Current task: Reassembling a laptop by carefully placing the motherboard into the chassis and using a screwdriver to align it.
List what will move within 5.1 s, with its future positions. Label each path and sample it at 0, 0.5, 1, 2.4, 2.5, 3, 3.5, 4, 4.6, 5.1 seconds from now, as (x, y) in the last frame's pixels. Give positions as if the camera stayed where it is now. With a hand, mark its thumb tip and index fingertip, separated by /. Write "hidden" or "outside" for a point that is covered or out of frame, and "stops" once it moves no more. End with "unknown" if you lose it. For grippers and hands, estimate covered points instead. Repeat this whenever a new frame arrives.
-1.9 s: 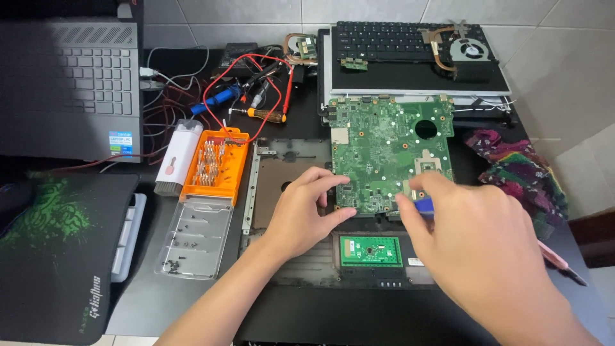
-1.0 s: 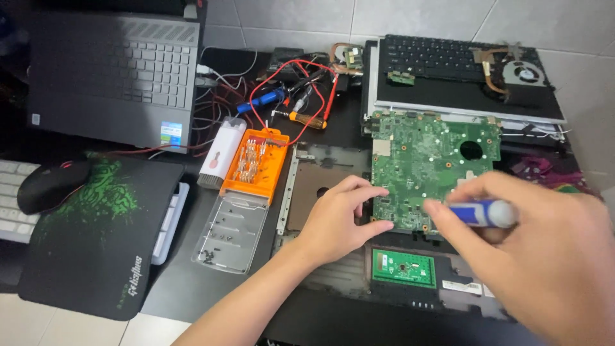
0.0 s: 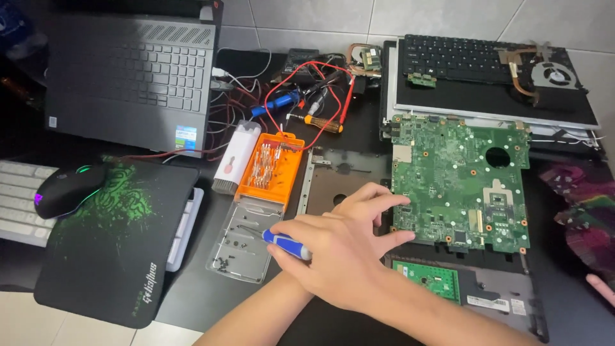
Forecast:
blue and grey screwdriver: (281, 242) (293, 241) (412, 234) (520, 256) (520, 256) (523, 255) (532, 254) (535, 252) (536, 247) (553, 232)
tiny black screw: hidden hidden (323, 206) (416, 217) (416, 217) (415, 216) (422, 228) (420, 222) (424, 227) (431, 233)
left hand: (412, 243)/(409, 200) (412, 239)/(410, 201) (397, 228)/(408, 204) (413, 222)/(417, 219) (413, 221)/(416, 221) (410, 220)/(416, 220) (419, 230)/(424, 230) (418, 226)/(422, 222) (422, 234)/(423, 229) (427, 242)/(432, 221)
right hand: (273, 245)/(273, 234) (282, 246)/(281, 233) (404, 244)/(401, 225) (512, 263)/(502, 245) (511, 262)/(500, 244) (516, 260)/(507, 247) (528, 258)/(516, 252) (536, 256)/(523, 249) (538, 253)/(548, 247) (540, 233)/(567, 206)

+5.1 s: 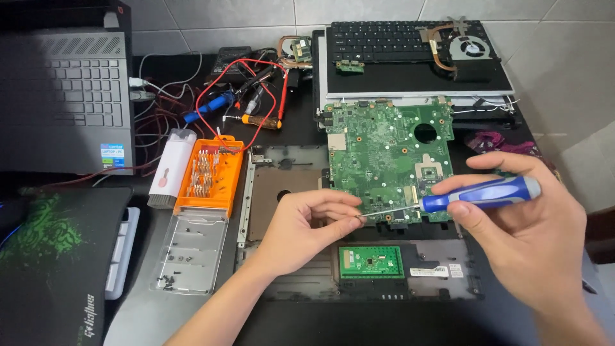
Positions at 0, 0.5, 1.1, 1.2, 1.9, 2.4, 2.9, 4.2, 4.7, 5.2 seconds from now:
blue and grey screwdriver: (459, 198) (459, 199) (488, 209) (483, 211) (472, 210) (474, 209) (460, 171) (447, 182) (449, 191) (473, 193)
tiny black screw: (359, 216) (359, 220) hidden hidden hidden hidden (364, 201) (357, 216) (364, 221) hidden
left hand: (358, 225)/(361, 204) (359, 231)/(363, 209) (333, 193)/(339, 188) (331, 194)/(338, 189) (333, 196)/(340, 192) (336, 199)/(342, 195) (358, 223)/(361, 209) (358, 221)/(362, 223) (361, 228)/(364, 223) (361, 221)/(365, 210)
right hand: (450, 201)/(468, 171) (446, 203)/(463, 171) (466, 214)/(478, 197) (463, 219)/(478, 203) (452, 221)/(464, 206) (455, 218)/(470, 202) (466, 159)/(473, 152) (449, 173)/(455, 166) (437, 191)/(450, 178) (455, 187)/(471, 182)

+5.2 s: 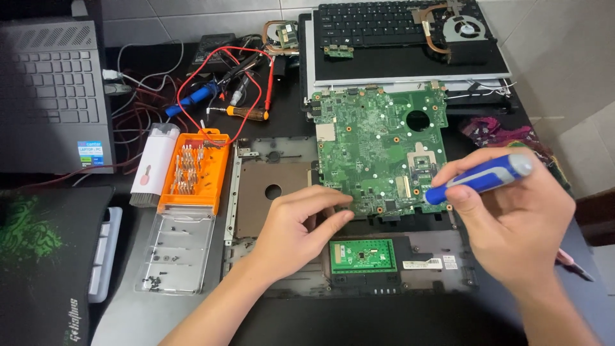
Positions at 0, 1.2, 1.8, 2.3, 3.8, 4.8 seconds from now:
blue and grey screwdriver: (463, 184) (447, 195) (419, 204) (404, 203) (419, 204) (422, 202)
left hand: (349, 215)/(353, 203) (346, 211)/(351, 205) (342, 209)/(350, 205) (328, 200)/(329, 184) (333, 207)/(329, 187) (333, 207)/(329, 187)
right hand: (445, 178)/(462, 172) (416, 201)/(435, 188) (400, 244)/(419, 180) (375, 227)/(402, 185) (399, 226)/(399, 146) (394, 215)/(405, 142)

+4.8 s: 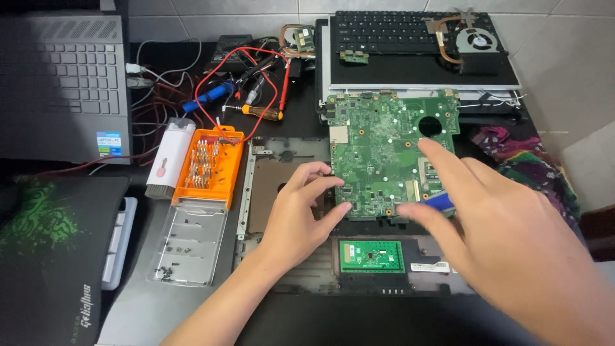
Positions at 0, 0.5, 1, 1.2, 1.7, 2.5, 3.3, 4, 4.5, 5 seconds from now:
blue and grey screwdriver: (437, 202) (432, 206) (429, 208) (421, 216) (425, 207) (426, 205) (442, 205) (227, 226) (212, 227) (215, 226)
right hand: (409, 214)/(422, 144) (405, 215)/(416, 154) (408, 209)/(412, 181) (415, 236)/(405, 184) (406, 216)/(422, 197) (418, 207)/(418, 181) (422, 212)/(429, 204) (219, 236)/(225, 218) (200, 237)/(208, 220) (203, 241)/(207, 218)

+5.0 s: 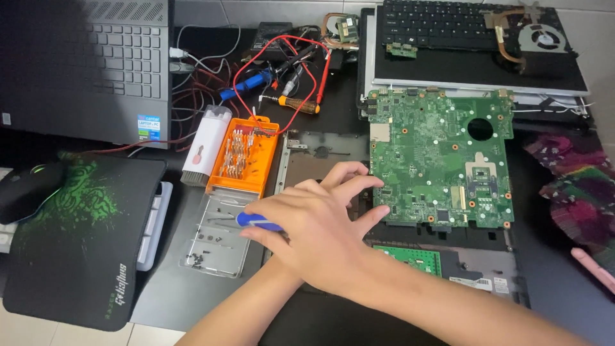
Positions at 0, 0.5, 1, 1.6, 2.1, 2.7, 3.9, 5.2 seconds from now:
blue and grey screwdriver: (254, 221) (394, 194) (516, 204) (493, 219) (493, 220) (495, 220) (495, 221) (500, 213)
tiny black screw: hidden (299, 191) (410, 187) (394, 208) (398, 209) (398, 208) (397, 211) (412, 228)
left hand: (385, 212)/(380, 184) (390, 210)/(384, 189) (392, 213)/(385, 184) (401, 221)/(400, 202) (398, 215)/(399, 208) (394, 213)/(400, 209) (395, 216)/(400, 195) (400, 232)/(411, 220)
right hand: (242, 236)/(245, 212) (390, 208)/(392, 184) (528, 205)/(525, 195) (500, 223)/(498, 214) (500, 224)/(497, 213) (501, 224)/(498, 213) (500, 225)/(497, 214) (468, 224)/(480, 205)

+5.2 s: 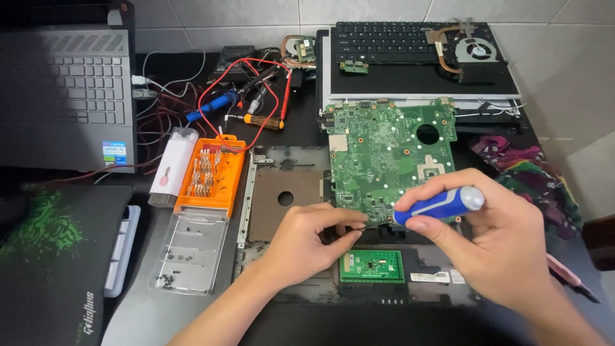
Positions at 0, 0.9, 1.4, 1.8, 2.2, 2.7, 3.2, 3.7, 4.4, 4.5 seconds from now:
blue and grey screwdriver: (432, 207) (469, 205) (489, 193) (487, 193) (485, 195) (484, 200) (460, 206) (457, 219) (465, 208) (458, 215)
left hand: (358, 234)/(368, 221) (358, 224)/(364, 213) (357, 222)/(364, 216) (357, 223)/(364, 217) (357, 224)/(364, 218) (357, 223)/(364, 218) (353, 221)/(350, 196) (355, 233)/(353, 208) stops
right hand: (408, 220)/(416, 201) (439, 206)/(445, 197) (461, 194)/(469, 186) (459, 194)/(467, 186) (458, 193)/(464, 188) (433, 203)/(477, 156) (459, 214)/(445, 163) (454, 230)/(425, 170) (432, 221)/(436, 155) (445, 231)/(433, 152)

